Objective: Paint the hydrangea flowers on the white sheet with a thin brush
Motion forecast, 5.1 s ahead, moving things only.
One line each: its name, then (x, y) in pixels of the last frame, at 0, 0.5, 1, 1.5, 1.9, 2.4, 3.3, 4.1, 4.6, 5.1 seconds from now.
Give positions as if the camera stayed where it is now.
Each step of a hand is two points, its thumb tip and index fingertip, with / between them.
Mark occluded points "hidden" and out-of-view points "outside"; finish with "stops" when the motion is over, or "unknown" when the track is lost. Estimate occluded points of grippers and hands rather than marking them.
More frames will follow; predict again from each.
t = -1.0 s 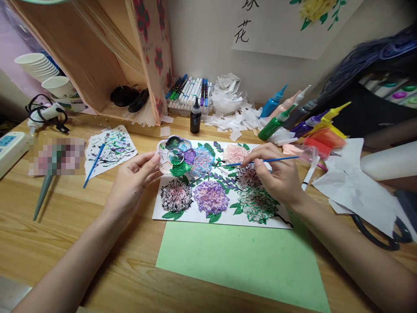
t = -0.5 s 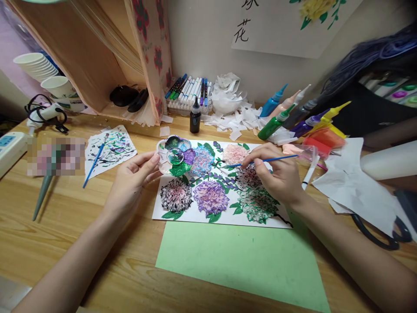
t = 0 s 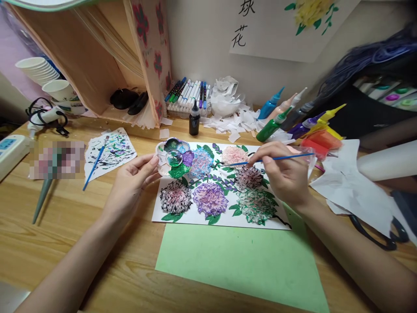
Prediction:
small flower-shaped paint palette: (175, 158) (147, 145) (188, 139) (274, 98) (262, 101) (250, 101) (252, 103) (254, 102) (255, 100) (255, 110)
thin blue paintbrush: (268, 160) (373, 147) (413, 158) outside outside (312, 160) (307, 159) (317, 158) (312, 157) (344, 160)
left hand: (160, 159)/(160, 156) (131, 144)/(134, 143) (173, 135)/(174, 135) (263, 86)/(254, 97) (253, 90)/(245, 99) (243, 93)/(234, 97) (244, 95)/(237, 96) (245, 94)/(238, 96) (246, 93)/(240, 93) (247, 101)/(238, 105)
right hand: (263, 157)/(251, 165) (367, 146)/(349, 144) outside/(390, 155) (411, 100)/(368, 106) outside/(378, 114) (306, 160)/(301, 154) (298, 158)/(293, 153) (312, 157)/(303, 154) (310, 157)/(301, 154) (338, 160)/(327, 155)

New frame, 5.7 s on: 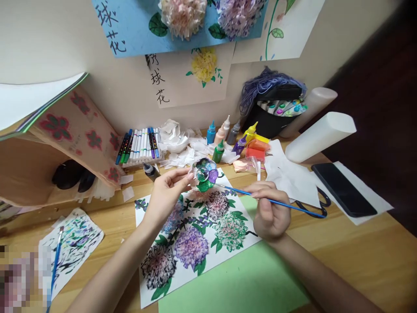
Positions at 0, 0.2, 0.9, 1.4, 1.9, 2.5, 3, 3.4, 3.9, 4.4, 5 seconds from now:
small flower-shaped paint palette: (204, 174) (199, 170) (197, 168) (197, 168) (197, 167) (197, 168) (197, 167) (199, 169) (200, 170) (195, 167) (196, 166)
thin blue paintbrush: (267, 199) (263, 181) (243, 185) (244, 185) (247, 185) (246, 184) (250, 185) (254, 202) (264, 195) (252, 179) (248, 178)
left hand: (195, 174)/(193, 170) (190, 170)/(188, 167) (188, 169)/(185, 165) (188, 169)/(185, 164) (187, 169)/(185, 164) (187, 169)/(184, 164) (188, 169)/(185, 164) (191, 171)/(188, 166) (193, 172)/(190, 167) (188, 168)/(184, 163) (188, 169)/(185, 163)
right hand: (262, 195)/(254, 195) (263, 183)/(255, 182) (241, 186)/(235, 187) (242, 186)/(236, 187) (244, 185)/(238, 185) (243, 184)/(237, 185) (248, 185)/(241, 185) (249, 200)/(243, 198) (255, 191)/(250, 190) (250, 179)/(246, 179) (245, 179)/(241, 177)

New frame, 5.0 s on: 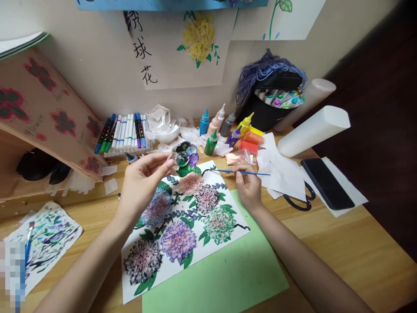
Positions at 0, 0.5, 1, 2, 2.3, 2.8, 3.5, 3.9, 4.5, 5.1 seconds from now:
small flower-shaped paint palette: (184, 158) (185, 158) (184, 158) (186, 159) (186, 158) (186, 158) (191, 168) (193, 169) (177, 158) (179, 158)
thin blue paintbrush: (240, 172) (240, 173) (237, 176) (239, 175) (239, 175) (240, 176) (238, 200) (241, 185) (234, 169) (232, 172)
left hand: (176, 161)/(172, 155) (175, 161)/(173, 154) (176, 162)/(173, 154) (177, 162)/(174, 155) (177, 162)/(174, 155) (177, 162)/(174, 155) (184, 169)/(182, 164) (185, 170)/(183, 165) (170, 158)/(168, 153) (170, 158)/(168, 153)
right hand: (236, 172)/(233, 171) (237, 174)/(233, 173) (234, 176)/(230, 176) (235, 174)/(231, 175) (236, 175)/(231, 175) (237, 175)/(232, 175) (233, 199)/(228, 195) (242, 183)/(236, 180) (230, 169)/(224, 170) (228, 171)/(222, 173)

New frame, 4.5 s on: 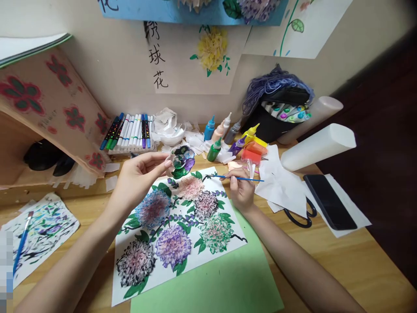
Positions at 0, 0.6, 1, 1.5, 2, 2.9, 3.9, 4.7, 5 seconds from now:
small flower-shaped paint palette: (181, 162) (183, 162) (183, 162) (183, 162) (183, 162) (189, 168) (184, 164) stops
left hand: (174, 161)/(172, 156) (174, 161)/(172, 155) (174, 162)/(172, 156) (175, 162)/(173, 156) (175, 162)/(173, 156) (181, 169)/(179, 163) (176, 164)/(174, 158) stops

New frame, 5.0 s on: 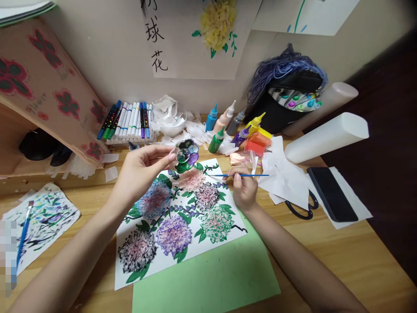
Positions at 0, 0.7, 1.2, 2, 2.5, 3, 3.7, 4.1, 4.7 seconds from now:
small flower-shaped paint palette: (186, 155) (185, 155) (186, 154) (186, 155) (175, 155) (77, 245) (157, 264) (241, 229) (248, 230)
thin blue paintbrush: (237, 176) (240, 175) (240, 174) (239, 174) (253, 168) (253, 181) (287, 201) (333, 232) (322, 271)
left hand: (178, 155)/(175, 149) (178, 155)/(175, 149) (177, 154)/(175, 149) (176, 155)/(175, 149) (159, 153)/(162, 146) (42, 265)/(50, 249) (134, 276)/(144, 252) (240, 227)/(232, 215) (244, 227)/(238, 219)
right hand: (235, 174)/(228, 177) (237, 173)/(230, 176) (237, 173)/(229, 175) (237, 173)/(230, 175) (256, 164)/(247, 167) (250, 178)/(239, 174) (284, 197)/(270, 191) (329, 226)/(314, 219) (300, 262)/(282, 258)

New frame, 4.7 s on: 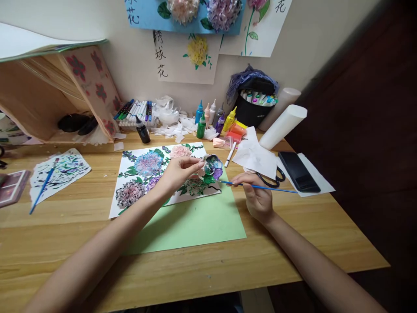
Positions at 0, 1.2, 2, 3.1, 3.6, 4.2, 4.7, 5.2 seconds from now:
small flower-shaped paint palette: (211, 169) (201, 155) (201, 154) (202, 154) (210, 166) (206, 162) (201, 156) (201, 155)
thin blue paintbrush: (255, 186) (243, 179) (244, 183) (244, 183) (256, 191) (263, 177) (243, 176) (244, 175)
left hand: (206, 163)/(205, 165) (195, 150)/(193, 151) (196, 150)/(195, 150) (196, 150)/(195, 150) (207, 161)/(204, 161) (203, 158)/(201, 158) (197, 152)/(195, 152) (197, 151)/(195, 152)
right hand: (243, 184)/(233, 185) (236, 178)/(228, 184) (237, 180)/(229, 186) (234, 181)/(229, 187) (246, 187)/(235, 186) (257, 173)/(244, 180) (237, 173)/(231, 181) (238, 173)/(231, 181)

